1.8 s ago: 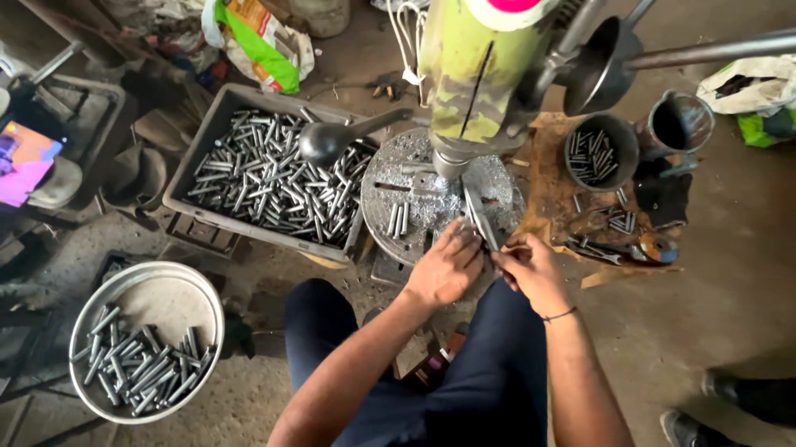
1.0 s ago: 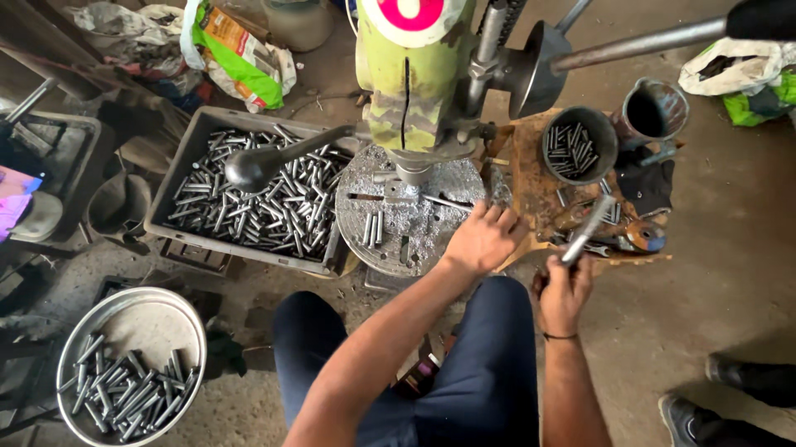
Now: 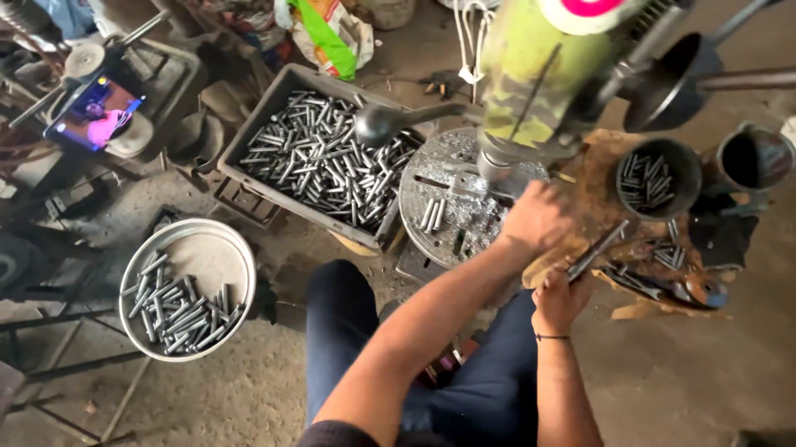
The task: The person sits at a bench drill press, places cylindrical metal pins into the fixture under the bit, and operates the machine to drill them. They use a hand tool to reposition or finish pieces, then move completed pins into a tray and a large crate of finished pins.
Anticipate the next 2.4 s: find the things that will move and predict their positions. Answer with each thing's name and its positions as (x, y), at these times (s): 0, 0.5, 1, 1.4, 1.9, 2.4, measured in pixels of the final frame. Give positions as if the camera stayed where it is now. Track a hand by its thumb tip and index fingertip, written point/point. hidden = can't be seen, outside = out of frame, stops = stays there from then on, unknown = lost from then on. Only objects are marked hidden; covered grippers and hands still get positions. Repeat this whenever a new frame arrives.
thick steel bar tool: (597, 251) (543, 226) (505, 236) stops
thin fixture clamp lever: (501, 196) (508, 213) (501, 227) stops
cylindrical steel pin: (427, 214) (427, 214) (418, 204) (403, 188) (431, 191) hidden
left hand: (562, 230)/(558, 226) (504, 281)/(521, 262) (413, 210)/(399, 206) (398, 205)/(394, 199) (421, 204)/(416, 202) (453, 196)/(459, 160)
right hand: (567, 265)/(577, 256) (547, 258)/(556, 238) (538, 251)/(547, 243) (547, 258)/(546, 262) (555, 267)/(557, 259) (563, 271)/(564, 261)

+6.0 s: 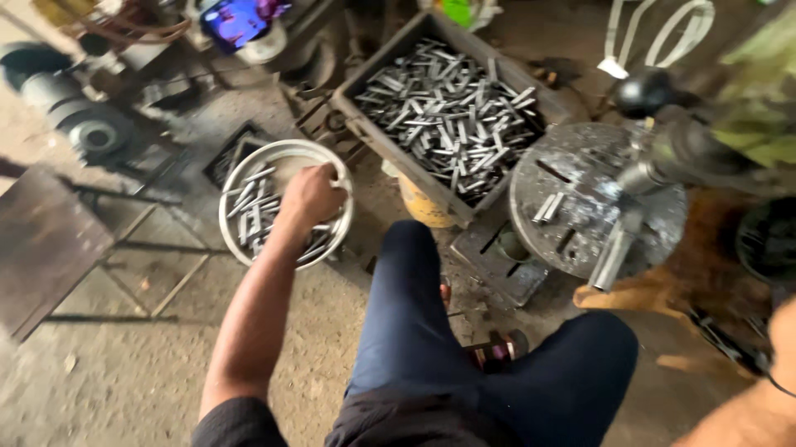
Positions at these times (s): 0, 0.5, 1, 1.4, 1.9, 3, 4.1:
small bunch of steel pins: hidden (354, 173) (537, 206) (536, 206) (536, 206) hidden hidden
left hand: (339, 192)/(335, 180) (368, 178)/(359, 168) (539, 211)/(531, 207) (518, 224)/(526, 210) (525, 228)/(528, 210) (586, 229)/(584, 190) (583, 226)/(581, 194)

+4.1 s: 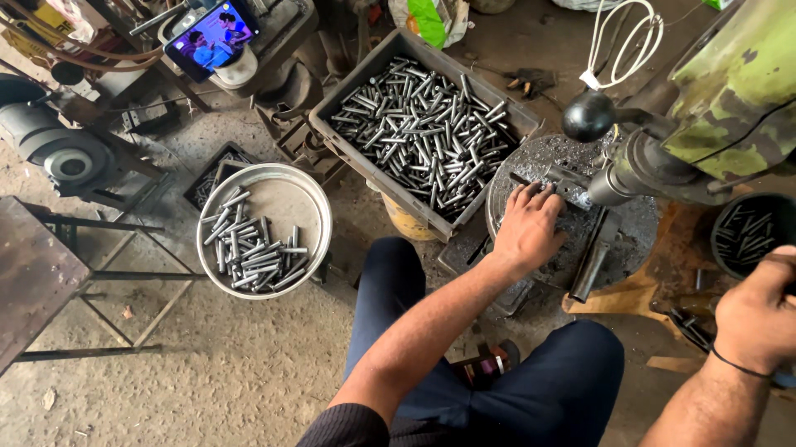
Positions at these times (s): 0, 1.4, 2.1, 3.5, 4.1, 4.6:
thick steel bar tool: (593, 261) (593, 261) (593, 261) (593, 261) (593, 261) (662, 309)
thin fixture clamp lever: (586, 251) (586, 251) (586, 251) (586, 251) (586, 251) (611, 248)
left hand: (561, 237)/(557, 205) (563, 238)/(560, 211) (561, 240)/(559, 213) (561, 238)/(560, 211) (546, 308)/(568, 288) (611, 329)/(640, 321)
right hand: (788, 278)/(761, 269) (786, 271)/(750, 282) (779, 268)/(751, 274) (779, 255)/(760, 258) (613, 312)/(625, 299) (663, 353)/(652, 330)

